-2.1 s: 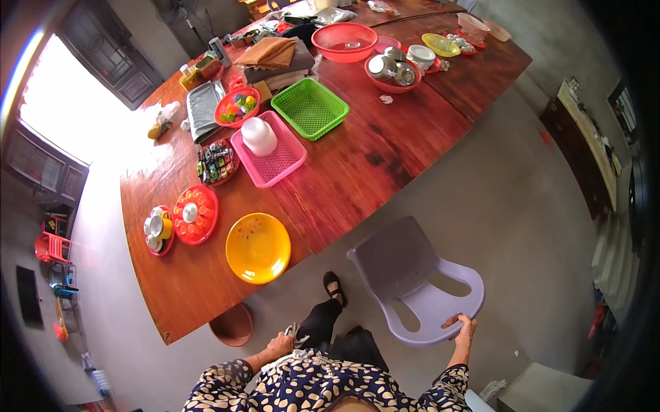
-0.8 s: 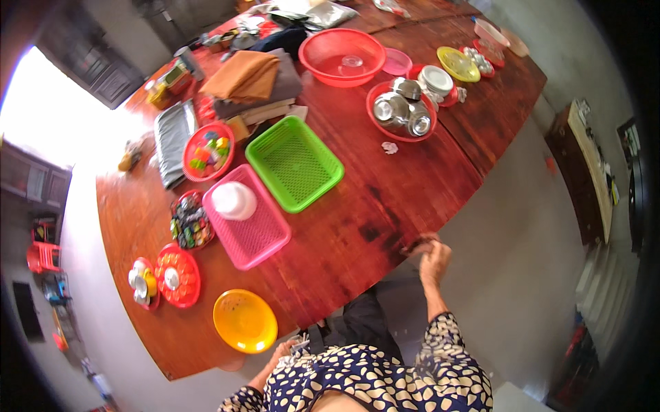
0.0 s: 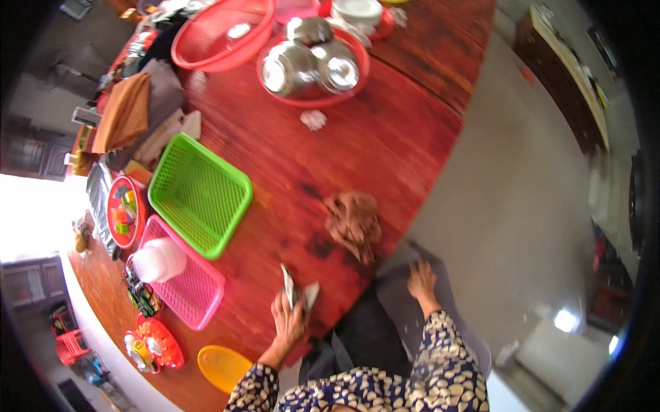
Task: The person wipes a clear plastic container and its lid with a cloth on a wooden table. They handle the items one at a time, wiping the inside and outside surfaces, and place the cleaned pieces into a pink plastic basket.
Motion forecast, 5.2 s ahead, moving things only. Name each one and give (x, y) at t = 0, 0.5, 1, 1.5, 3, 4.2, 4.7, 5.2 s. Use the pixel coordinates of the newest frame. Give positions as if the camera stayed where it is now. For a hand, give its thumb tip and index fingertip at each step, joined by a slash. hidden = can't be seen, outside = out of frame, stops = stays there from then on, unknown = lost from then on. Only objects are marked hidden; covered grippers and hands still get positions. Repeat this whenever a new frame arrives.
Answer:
light grey cloth: (297, 291) (310, 311) (319, 300) (311, 293) (276, 298) stops
pink plastic basket: (184, 276) (184, 276) (184, 276) (184, 276) (184, 276) (185, 279) (194, 297) (193, 297)
green plastic basket: (199, 195) (199, 195) (199, 195) (199, 195) (199, 195) (192, 175) stops
stack of translucent plastic containers: (159, 260) (159, 260) (159, 260) (159, 260) (159, 260) (159, 260) (179, 268) (181, 271)
left hand: (308, 312)/(304, 299) (316, 329)/(314, 318) (323, 317)/(322, 305) (318, 310)/(317, 301) (290, 310)/(264, 311) (226, 301)/(212, 298) (199, 325)/(183, 314) (165, 302)/(174, 280)
right hand: (412, 277)/(415, 264) (423, 274)/(432, 268) (411, 254)/(418, 244) (438, 217)/(439, 213) (305, 172)/(290, 164) (224, 221)/(221, 218) (161, 242)/(167, 246) (166, 247)/(176, 251)

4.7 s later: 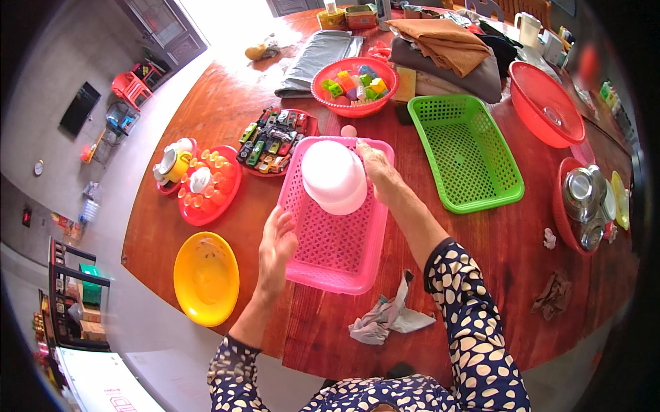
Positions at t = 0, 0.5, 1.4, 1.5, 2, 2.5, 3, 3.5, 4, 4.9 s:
light grey cloth: (388, 317) (388, 317) (388, 317) (388, 317) (388, 317) (388, 317) (393, 313) (391, 308) (463, 318) (512, 287)
pink plastic basket: (335, 218) (335, 216) (335, 216) (335, 216) (335, 216) (335, 216) (335, 216) (330, 217) (345, 277) (357, 288)
stack of translucent plastic containers: (334, 177) (328, 181) (454, 221) (496, 240) (506, 286) (516, 263) (521, 265) (521, 267) (521, 267) (515, 268)
left hand: (300, 243)/(284, 209) (292, 177)/(313, 178) (384, 253)/(383, 211) (429, 267)/(429, 238) (460, 293)/(472, 275) (461, 300)/(470, 275) (380, 321)/(375, 304) (351, 281)/(355, 273) (343, 348)/(350, 342) (499, 303)/(492, 238)
right hand: (361, 142)/(349, 151) (345, 151)/(339, 163) (514, 209)/(496, 191) (532, 247)/(531, 221) (497, 324)/(512, 311) (495, 295)/(507, 278) (511, 292)/(521, 277) (356, 333)/(361, 310) (438, 334)/(442, 324) (531, 253)/(525, 243)

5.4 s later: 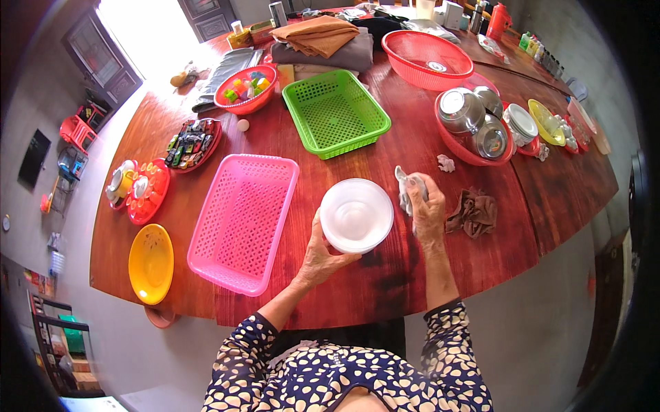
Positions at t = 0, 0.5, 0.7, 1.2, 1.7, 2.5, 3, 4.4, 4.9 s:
light grey cloth: (409, 192) (400, 185) (412, 171) (423, 165) (408, 157) (422, 185) (389, 240) (298, 287) (307, 237)
stack of translucent plastic containers: (356, 216) (360, 208) (358, 199) (357, 188) stops
clear plastic container: hidden (364, 207) (377, 186) (386, 174) (364, 170) (365, 154) (321, 211) (306, 265) (321, 275)
left hand: (361, 256)/(327, 204) (375, 243)/(330, 194) (377, 229)/(330, 182) (370, 229)/(315, 181) (339, 185)/(321, 158) (336, 179)/(341, 172) (292, 250)/(294, 247) (308, 293)/(312, 273) (321, 296)/(325, 294)
right hand: (404, 183)/(401, 182) (390, 185)/(391, 178) (405, 172)/(404, 168) (414, 163)/(412, 164) (397, 158)/(399, 153) (429, 164)/(420, 170) (380, 250)/(402, 213) (296, 310)/(295, 296) (309, 241)/(306, 236)

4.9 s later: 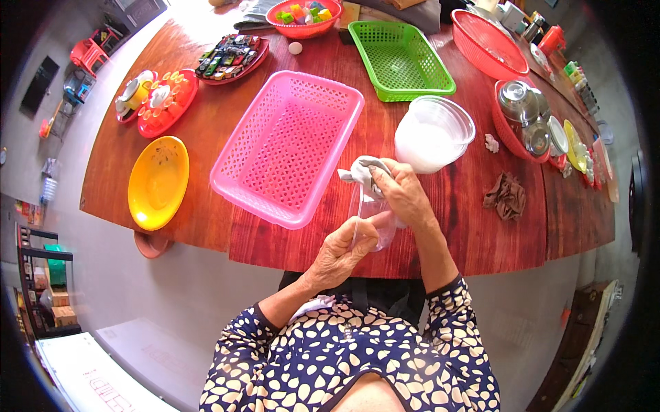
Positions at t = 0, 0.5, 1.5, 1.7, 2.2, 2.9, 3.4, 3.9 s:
light grey cloth: (367, 172) (363, 188) (356, 188) (346, 210) (365, 174) (381, 178) (363, 205) (384, 193)
clear plastic container: (376, 216) (364, 219) (359, 220) (351, 213) (364, 216) (364, 213) (360, 220) (374, 221)
left hand: (372, 240)/(376, 238) (370, 237)/(374, 227) (369, 237)/(366, 230) (357, 234)/(358, 214) (369, 245)/(361, 243) (371, 237)/(360, 233) (368, 250)/(372, 227) (371, 254)/(363, 249)
right hand: (370, 177)/(364, 171) (363, 204)/(362, 187) (356, 205)/(356, 187) (344, 240)/(344, 223) (366, 186)/(360, 175) (379, 189)/(377, 178) (363, 224)/(366, 207) (391, 191)/(376, 177)

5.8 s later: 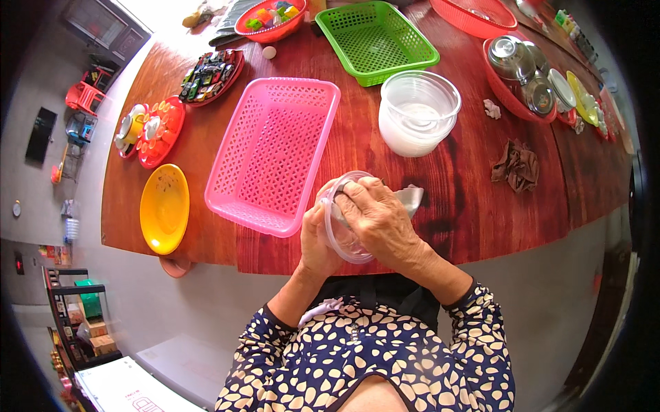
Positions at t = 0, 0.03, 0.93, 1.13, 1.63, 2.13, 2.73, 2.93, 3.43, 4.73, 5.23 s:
light grey cloth: (387, 202) (383, 202) (347, 216) (337, 241) (350, 235) (344, 230) (336, 205) (347, 194) (343, 199) (360, 259) (350, 222)
clear plastic container: (351, 217) (349, 218) (356, 223) (357, 226) (357, 222) (351, 219) (345, 231) (346, 223) (348, 220) (364, 227) (354, 225)
left hand: (314, 202)/(342, 188) (314, 203)/(341, 188) (326, 205)/(350, 193) (321, 208)/(350, 189) (333, 209)/(345, 187) (325, 206)/(341, 184) (303, 210)/(344, 193) (309, 210)/(347, 192) (316, 204)/(343, 190) stops
right hand: (348, 217)/(343, 194) (348, 221)/(343, 197) (345, 240)/(338, 211) (343, 254)/(334, 238) (355, 245)/(350, 233) (348, 241)/(342, 227) (340, 226)/(331, 210) (352, 210)/(347, 192) (348, 220)/(341, 200) (359, 274)/(353, 259) (353, 234)/(347, 216)

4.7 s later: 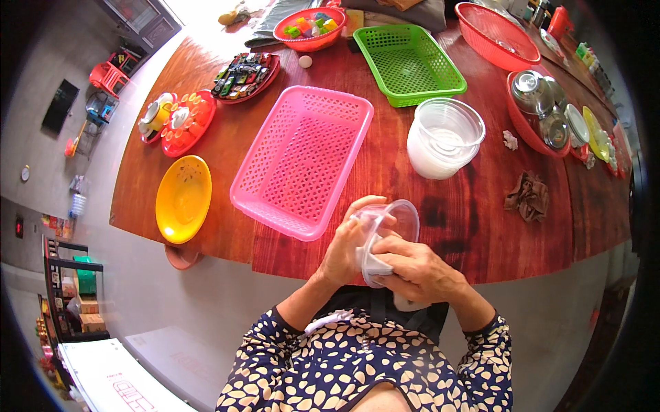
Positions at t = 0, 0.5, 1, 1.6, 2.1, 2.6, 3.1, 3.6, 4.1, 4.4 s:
light grey cloth: (379, 268) (371, 234) (363, 213) (399, 235) (406, 203) (443, 223) (405, 197) (391, 245) (417, 212) (430, 202)
clear plastic container: (386, 239) (375, 236) (371, 240) (365, 228) (382, 225) (359, 202) (378, 233) (377, 238) (397, 265) (397, 224)
left hand: (351, 216)/(380, 200) (346, 213)/(365, 198) (344, 217)/(371, 199) (350, 222)/(356, 190) (377, 220)/(377, 186) (350, 192)/(353, 176) (380, 220)/(390, 205) (379, 223)/(387, 204) (404, 249)/(413, 240) (358, 218)/(379, 210)
right hand: (377, 282)/(373, 267) (373, 245)/(369, 227) (364, 241)/(355, 217) (392, 220)/(388, 217) (404, 209)/(411, 188) (429, 226)/(428, 212) (395, 203)/(390, 188) (388, 261)/(392, 237) (419, 216)/(402, 206) (425, 178)/(413, 177)

